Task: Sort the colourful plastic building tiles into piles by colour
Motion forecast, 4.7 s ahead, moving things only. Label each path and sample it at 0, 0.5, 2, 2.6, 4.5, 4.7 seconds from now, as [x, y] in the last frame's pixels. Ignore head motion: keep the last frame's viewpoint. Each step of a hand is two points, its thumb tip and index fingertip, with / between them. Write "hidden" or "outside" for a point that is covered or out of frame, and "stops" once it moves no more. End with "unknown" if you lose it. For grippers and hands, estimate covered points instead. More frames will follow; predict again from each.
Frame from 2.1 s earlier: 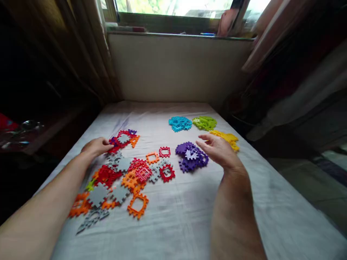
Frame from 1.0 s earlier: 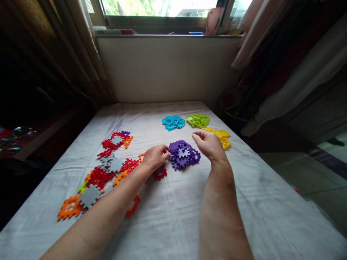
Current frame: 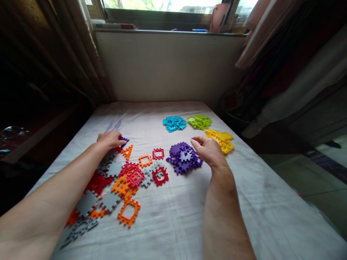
pile of purple tiles: [184, 157] [184, 157] [179, 156] [151, 142] [145, 128] [145, 128]
left hand: [127, 143]/[121, 141] [126, 143]/[122, 142] [158, 177]/[157, 162] [129, 154]/[132, 150] unknown
right hand: [191, 141]/[189, 141] [192, 141]/[189, 142] [176, 165]/[183, 147] [150, 148]/[156, 137] [151, 154]/[153, 143] [142, 183]/[145, 161]

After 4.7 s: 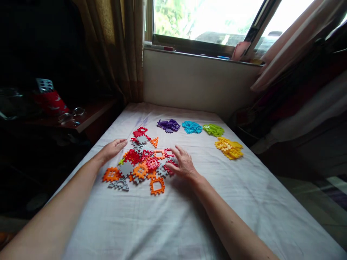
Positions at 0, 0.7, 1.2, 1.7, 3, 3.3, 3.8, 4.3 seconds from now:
heap of mixed red, orange and grey tiles: [140, 164] [150, 159] [152, 154] [154, 153] [157, 156] [159, 157] [156, 155] [155, 158]
red square frame tile: [171, 168] [171, 168] [171, 168] [171, 168] [171, 168] [171, 168] [171, 168] [181, 156]
left hand: [129, 141]/[128, 141] [146, 171]/[139, 152] [140, 140]/[136, 134] [151, 139]/[148, 137] [148, 154]/[144, 142] [148, 175]/[147, 155] [144, 173]/[146, 160] [145, 174]/[146, 162]
right hand: [166, 165]/[169, 149] [159, 181]/[162, 158] [169, 167]/[174, 153] [168, 171]/[172, 155] [170, 168]/[174, 155] [172, 167]/[174, 155] [154, 161]/[156, 159] [179, 150]/[178, 151]

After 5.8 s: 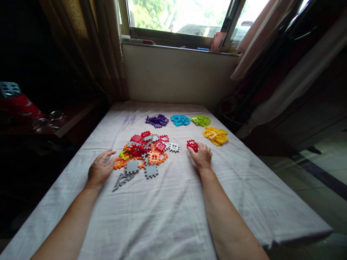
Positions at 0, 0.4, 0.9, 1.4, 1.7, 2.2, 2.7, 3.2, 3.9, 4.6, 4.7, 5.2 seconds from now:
red square window tile: [160, 147] [160, 147] [160, 147] [160, 147] [160, 147] [160, 150] [185, 147] stops
red square window tile: hidden hidden hidden hidden hidden hidden hidden [133, 150] [132, 149] [184, 140] [188, 141] [188, 142]
left hand: [114, 157]/[115, 152] [114, 157]/[115, 153] [115, 157]/[117, 153] [116, 158]/[118, 154] [117, 158]/[119, 155] [117, 159]/[120, 155] stops
right hand: [189, 148]/[192, 143] [193, 148]/[196, 145] [172, 153]/[173, 149] [168, 155]/[170, 158] [160, 157]/[163, 148] [164, 153]/[164, 149] [185, 149]/[186, 146] [181, 150]/[179, 148] [132, 152]/[134, 145] [187, 138]/[186, 137] [191, 139]/[191, 138] [177, 143]/[174, 141]

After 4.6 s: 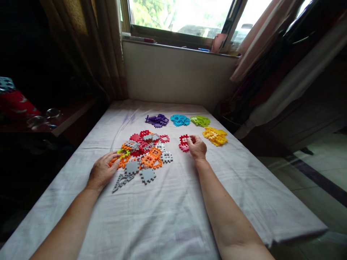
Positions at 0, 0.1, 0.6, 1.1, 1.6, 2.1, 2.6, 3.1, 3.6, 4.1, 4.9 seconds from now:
red open-centred tile: hidden hidden hidden [143, 149] [143, 148] [168, 137] [191, 143] [192, 144] [192, 144] hidden hidden
red toothed tile: hidden hidden hidden hidden hidden [138, 152] [138, 152] [138, 152] [147, 143] [193, 144] [194, 143]
left hand: [119, 160]/[121, 157] [119, 160]/[121, 158] [119, 160]/[121, 157] [120, 160]/[122, 157] [119, 160]/[121, 157] [119, 160]/[121, 157] [119, 160]/[120, 158] [119, 161]/[121, 157] [119, 160]/[121, 157] [118, 156]/[120, 152] [151, 158]/[151, 153]
right hand: [187, 139]/[187, 137] [191, 139]/[191, 138] [177, 143]/[174, 141] [146, 153]/[147, 148] [141, 153]/[146, 150] [173, 139]/[170, 138] [197, 144]/[193, 141] [149, 149]/[148, 146] [151, 142]/[149, 142] [198, 140]/[196, 141] [170, 142]/[167, 139]

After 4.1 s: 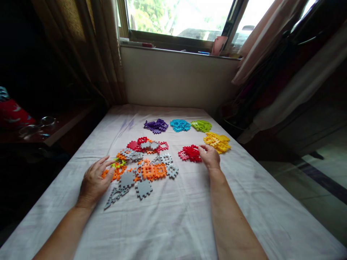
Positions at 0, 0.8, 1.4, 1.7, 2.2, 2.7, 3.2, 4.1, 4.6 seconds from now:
red square frame tile: [163, 146] [164, 145] [180, 139] [190, 148] [193, 148] hidden hidden hidden hidden
red triangular tile: hidden [157, 151] [157, 151] [157, 151] [156, 153] [181, 145] [191, 147] hidden hidden
red toothed tile: hidden hidden hidden hidden hidden hidden hidden [137, 150] [162, 144]
left hand: [113, 167]/[115, 162] [148, 168]/[149, 162] [133, 163]/[136, 162] [133, 163]/[136, 162] [133, 162]/[136, 163] [134, 164]/[135, 161] [145, 162]/[143, 153] [135, 156]/[134, 151] [161, 150]/[158, 145]
right hand: [199, 147]/[197, 148] [169, 150]/[166, 147] [179, 144]/[178, 144] [191, 148]/[190, 149] [159, 156]/[153, 152] [185, 147]/[183, 146] [193, 143]/[191, 144] [194, 140]/[193, 139] [196, 138]/[195, 138]

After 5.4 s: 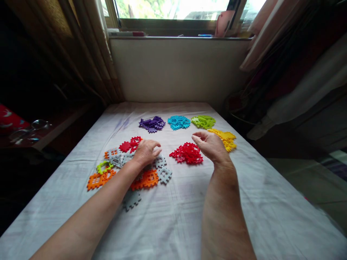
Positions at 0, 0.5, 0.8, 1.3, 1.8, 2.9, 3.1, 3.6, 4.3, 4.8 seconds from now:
solid red square tile: [125, 147] [125, 146] [124, 145] [135, 138] [171, 138] [197, 151] [197, 151] hidden hidden hidden
red open-centred tile: [136, 141] [136, 141] [136, 141] [136, 141] [136, 141] [142, 138] [161, 140] [184, 146] stops
red triangular tile: hidden hidden hidden hidden hidden hidden [134, 147] [134, 147] [136, 144] [151, 138]
left hand: [159, 150]/[160, 148] [128, 148]/[123, 143] [128, 148]/[123, 143] [134, 133]/[130, 133] [167, 135]/[165, 134] [142, 142]/[144, 142] [160, 145]/[162, 144] [179, 147]/[182, 143] [138, 147]/[135, 145] [151, 140]/[151, 139]
right hand: [192, 137]/[191, 138] [192, 138]/[190, 138] [193, 137]/[191, 138] [186, 138]/[185, 138] [174, 138]/[171, 136] unknown

